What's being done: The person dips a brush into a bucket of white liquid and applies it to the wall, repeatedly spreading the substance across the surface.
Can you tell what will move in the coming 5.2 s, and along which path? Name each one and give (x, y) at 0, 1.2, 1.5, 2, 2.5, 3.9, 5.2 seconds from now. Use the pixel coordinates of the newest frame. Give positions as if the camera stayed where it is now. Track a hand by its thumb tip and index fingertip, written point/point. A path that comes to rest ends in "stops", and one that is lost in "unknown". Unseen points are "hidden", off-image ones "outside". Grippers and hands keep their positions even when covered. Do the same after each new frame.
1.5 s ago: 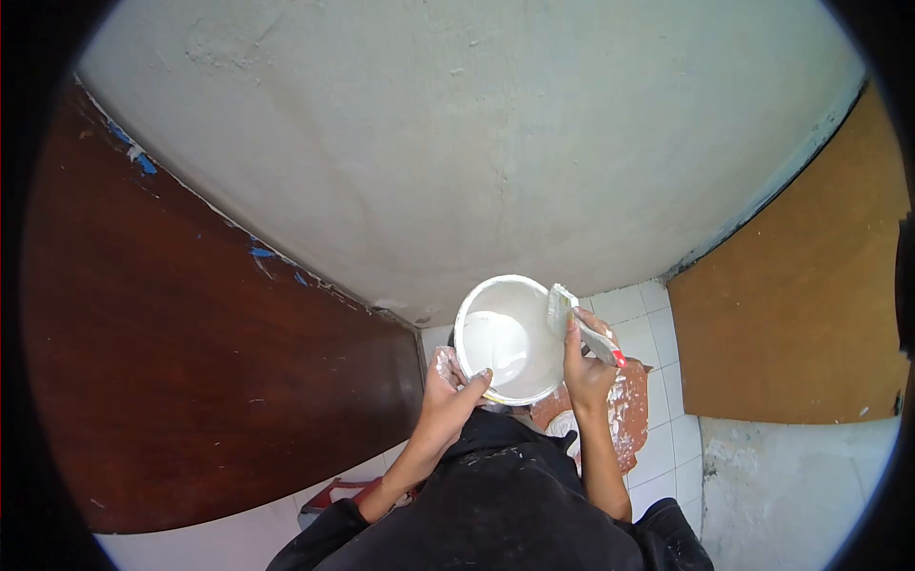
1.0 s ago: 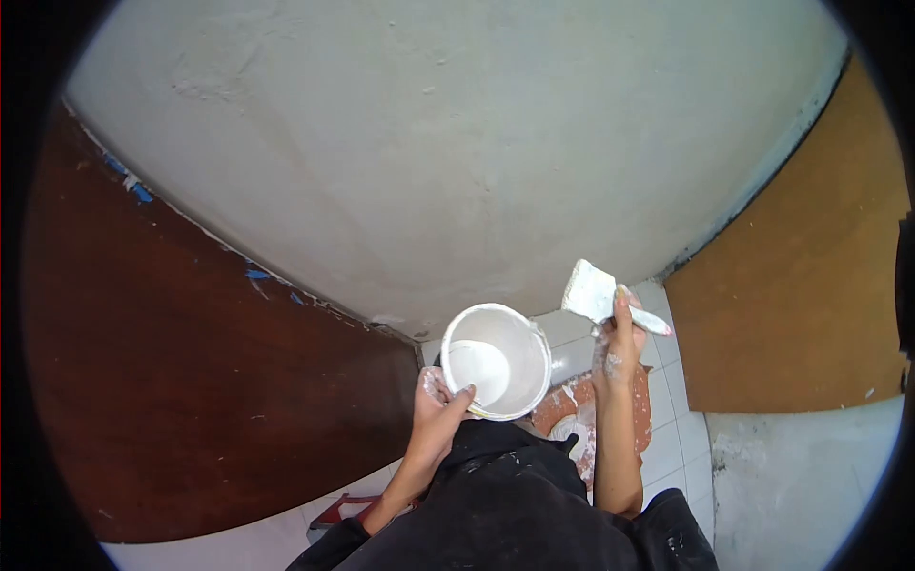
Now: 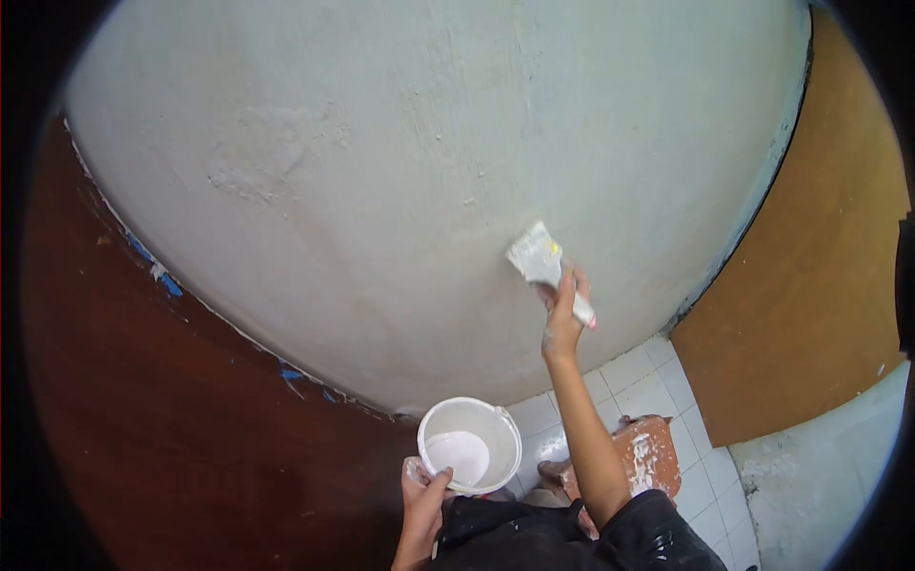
small paint bucket: (469, 445) (445, 450) (449, 453) (438, 455) (430, 459) (415, 463) (421, 464)
paintbrush with red-tipped handle: (552, 271) (551, 225) (540, 234) (531, 109) (524, 235) (490, 229) (475, 265)
left hand: (451, 468)/(433, 464) (426, 471)/(412, 464) (429, 474)/(416, 468) (420, 475)/(406, 470) (411, 477)/(397, 469) (397, 482)/(385, 475) (403, 482)/(390, 480)
right hand: (570, 279)/(568, 269) (556, 211)/(546, 206) (539, 238)/(537, 222) (522, 107)/(519, 104) (517, 222)/(520, 219) (479, 215)/(484, 211) (469, 263)/(472, 252)

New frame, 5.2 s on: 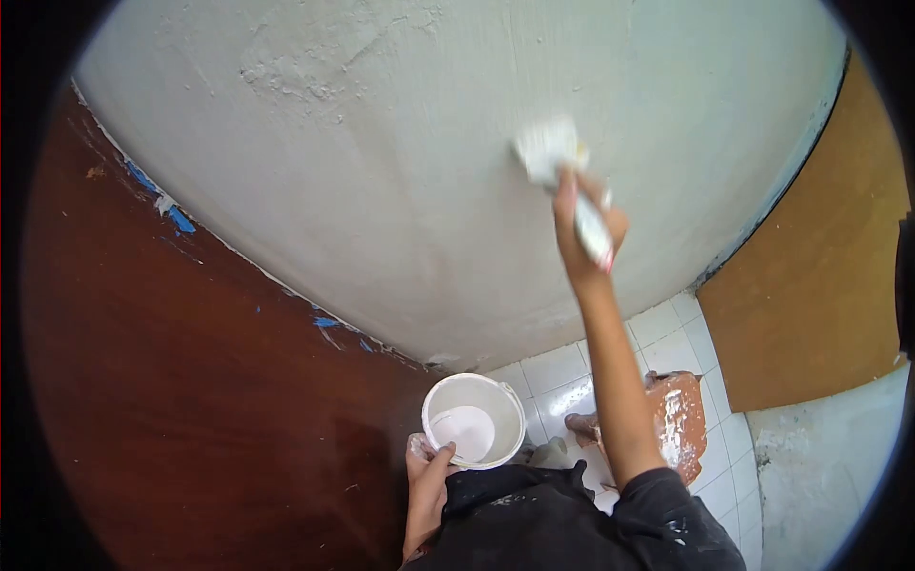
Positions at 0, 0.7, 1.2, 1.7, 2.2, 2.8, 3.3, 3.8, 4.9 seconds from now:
small paint bucket: (473, 421) (477, 422) (486, 436) (498, 466) (488, 462) (476, 461) stops
paintbrush with red-tipped handle: (568, 188) (562, 143) (548, 59) (525, 272) (517, 50) (491, 117) (508, 275) (485, 234) (475, 284)
left hand: (453, 443)/(438, 441) (458, 447)/(442, 442) (469, 461)/(451, 459) (482, 490)/(466, 489) (472, 486)/(456, 484) (458, 479)/(442, 476) stops
right hand: (561, 185)/(565, 174) (551, 145)/(554, 127) (526, 43)/(530, 43) (518, 264)/(521, 254) (498, 46)/(504, 30) (467, 112)/(474, 101) (496, 262)/(501, 253) (471, 233)/(475, 218) (461, 284)/(472, 247)

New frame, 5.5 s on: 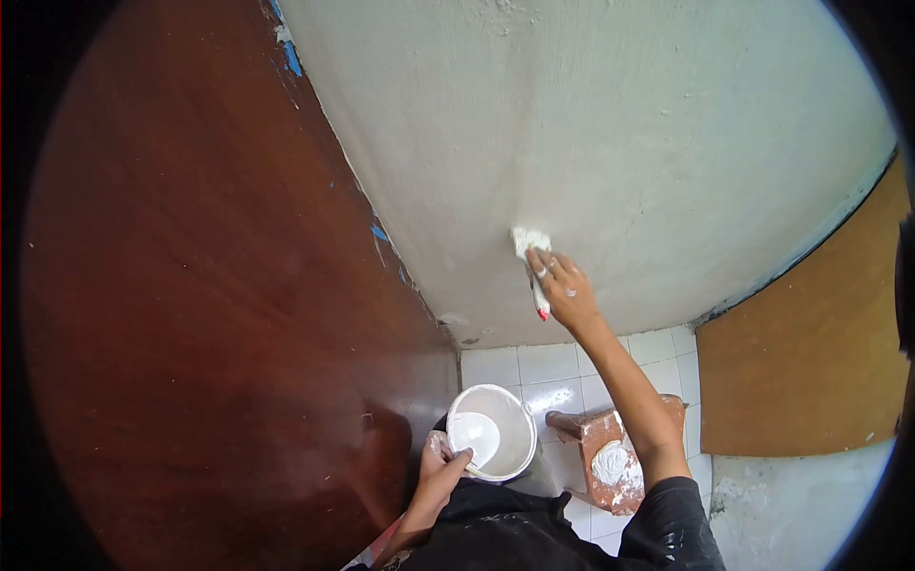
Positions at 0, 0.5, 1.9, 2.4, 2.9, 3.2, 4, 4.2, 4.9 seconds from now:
small paint bucket: (490, 433) (489, 426) (493, 449) (487, 442) (489, 396) (491, 389) (588, 342) (610, 337) (644, 336)
paintbrush with red-tipped handle: (536, 268) (544, 214) (507, 290) (512, 323) (562, 363) (542, 382) (635, 326) (652, 330) (694, 330)
left hand: (469, 451)/(455, 446) (470, 448)/(455, 444) (477, 472)/(467, 462) (474, 463)/(460, 460) (473, 429)/(455, 422) (482, 432)/(456, 422) (583, 382)/(559, 377) (603, 370)/(582, 369) (631, 365)/(615, 359)
right hand: (540, 268)/(532, 247) (545, 225)/(533, 197) (508, 298)/(501, 281) (512, 332)/(510, 314) (564, 354)/(561, 338) (532, 376)/(532, 362) (628, 332)/(628, 316) (645, 334)/(647, 317) (692, 330)/(696, 318)

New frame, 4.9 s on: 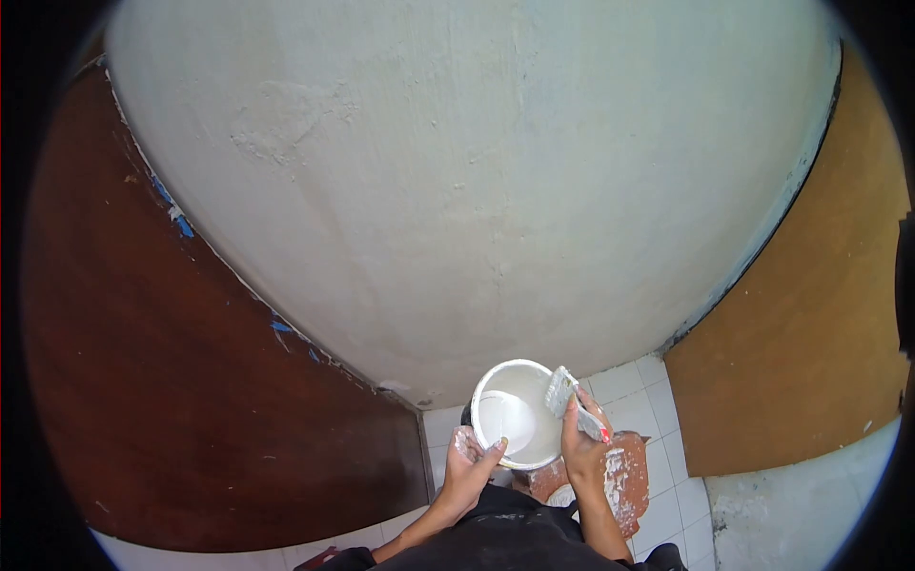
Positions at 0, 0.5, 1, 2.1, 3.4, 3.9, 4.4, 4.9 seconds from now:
small paint bucket: (518, 414) (502, 396) (466, 367) (456, 390) (443, 429) (437, 423) (438, 412) (441, 417)
paintbrush with red-tipped handle: (576, 404) (623, 354) (583, 223) (583, 199) (553, 227) outside (579, 53) (555, 15)
left hand: (501, 444)/(485, 438) (480, 416)/(461, 414) (447, 380)/(430, 375) (436, 402)/(420, 395) (423, 439)/(411, 431) (411, 437)/(401, 424) (413, 427)/(405, 418) (418, 430)/(408, 419)
right hand: (573, 404)/(579, 391) (632, 342)/(632, 335) (583, 217)/(597, 213) (583, 179)/(580, 182) (552, 206)/(556, 205) outside (577, 53)/(559, 32) (576, 26)/outside

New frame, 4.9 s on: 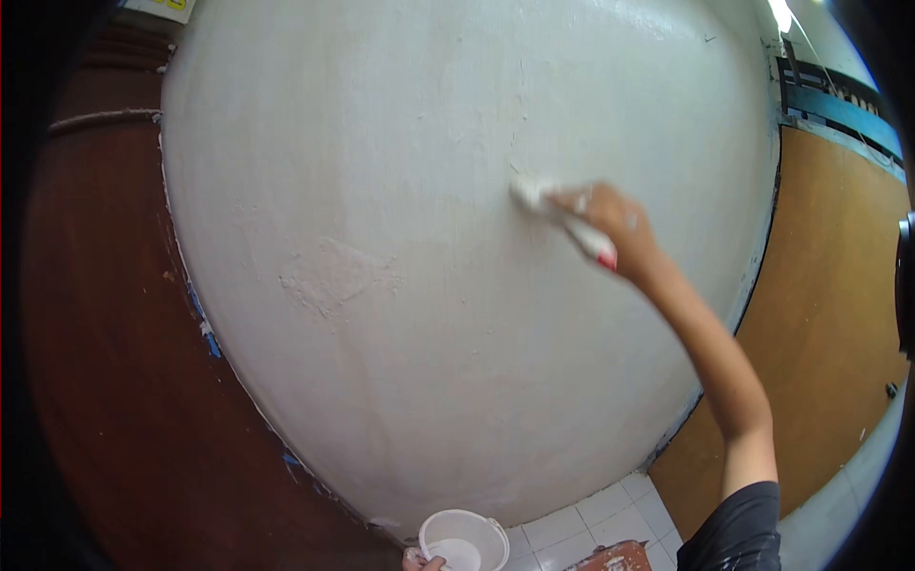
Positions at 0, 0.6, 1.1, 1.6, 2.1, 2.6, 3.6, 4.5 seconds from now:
small paint bucket: (463, 544) (465, 552) (454, 560) (440, 562) outside outside outside outside
paintbrush with red-tipped handle: (560, 218) (566, 304) (556, 365) (524, 455) (518, 461) (537, 432) (510, 497) (526, 464)
left hand: (443, 557)/(432, 548) (442, 569)/(432, 560) outside/(422, 567) outside/(408, 569) outside outside outside outside
right hand: (574, 225)/(549, 200) (573, 314)/(554, 295) (556, 372)/(544, 356) (530, 456)/(518, 445) (523, 463)/(511, 452) (536, 434)/(528, 423) (513, 501)/(503, 491) (526, 464)/(531, 460)

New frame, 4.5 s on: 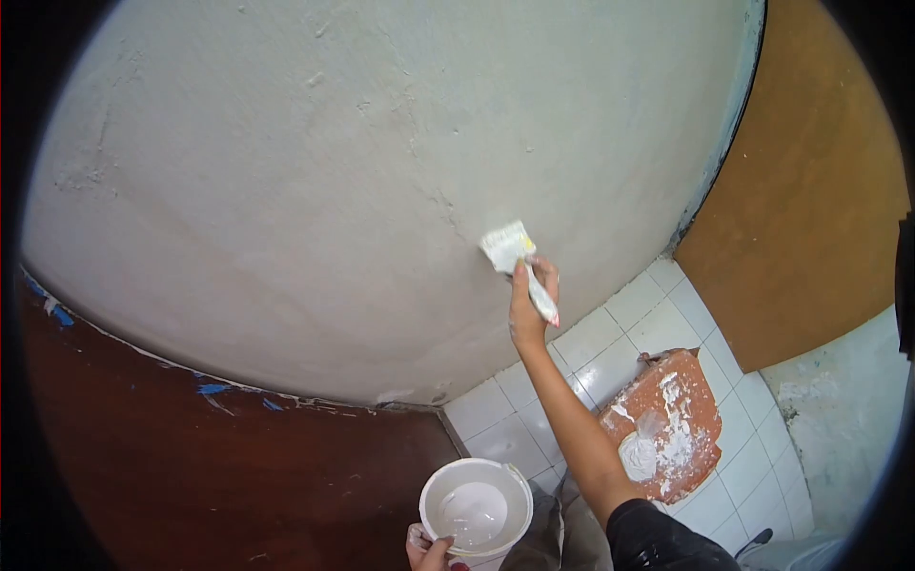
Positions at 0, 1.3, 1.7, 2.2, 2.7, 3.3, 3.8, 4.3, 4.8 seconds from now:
small paint bucket: (476, 507) (474, 525) (481, 525) (478, 518) (458, 500) (432, 479) (412, 471) (398, 469) (388, 481)
paintbrush with red-tipped handle: (520, 267) outside (494, 159) hidden outside (394, 5) hidden hidden (109, 99)
left hand: (448, 538)/(438, 528) (447, 567)/(429, 554) (459, 568)/(440, 556) (450, 557)/(431, 545) (429, 537)/(412, 522) (404, 516)/(388, 495) (387, 506)/(372, 486) (373, 500)/(361, 482) (365, 510)/(357, 500)
right hand: (520, 267)/(527, 259) outside (474, 150)/(489, 137) unknown

